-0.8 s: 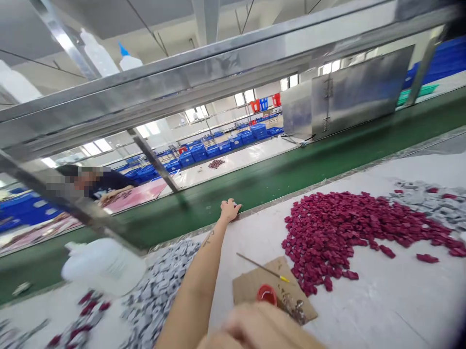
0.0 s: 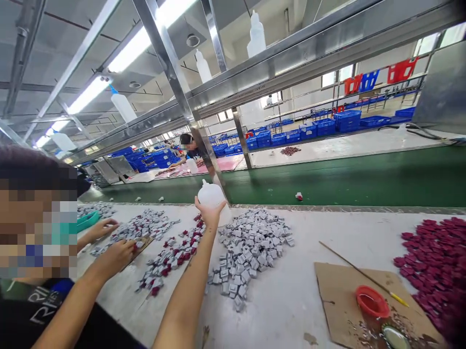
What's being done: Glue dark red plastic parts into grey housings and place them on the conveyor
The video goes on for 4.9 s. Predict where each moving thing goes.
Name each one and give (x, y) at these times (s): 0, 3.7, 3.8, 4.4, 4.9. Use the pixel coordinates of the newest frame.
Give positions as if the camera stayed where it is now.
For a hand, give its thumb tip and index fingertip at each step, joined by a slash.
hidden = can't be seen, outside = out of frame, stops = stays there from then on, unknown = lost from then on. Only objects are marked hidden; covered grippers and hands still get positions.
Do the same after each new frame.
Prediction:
large white plastic glue bottle: (212, 201) (350, 279) (291, 225) (214, 203) (214, 205)
pile of grey plastic housings: (249, 250) (249, 250) (249, 250) (249, 250) (248, 241)
left hand: (221, 198)/(215, 193) (347, 307)/(305, 224) (300, 267)/(267, 205) (208, 193)/(204, 190) (225, 237)/(222, 230)

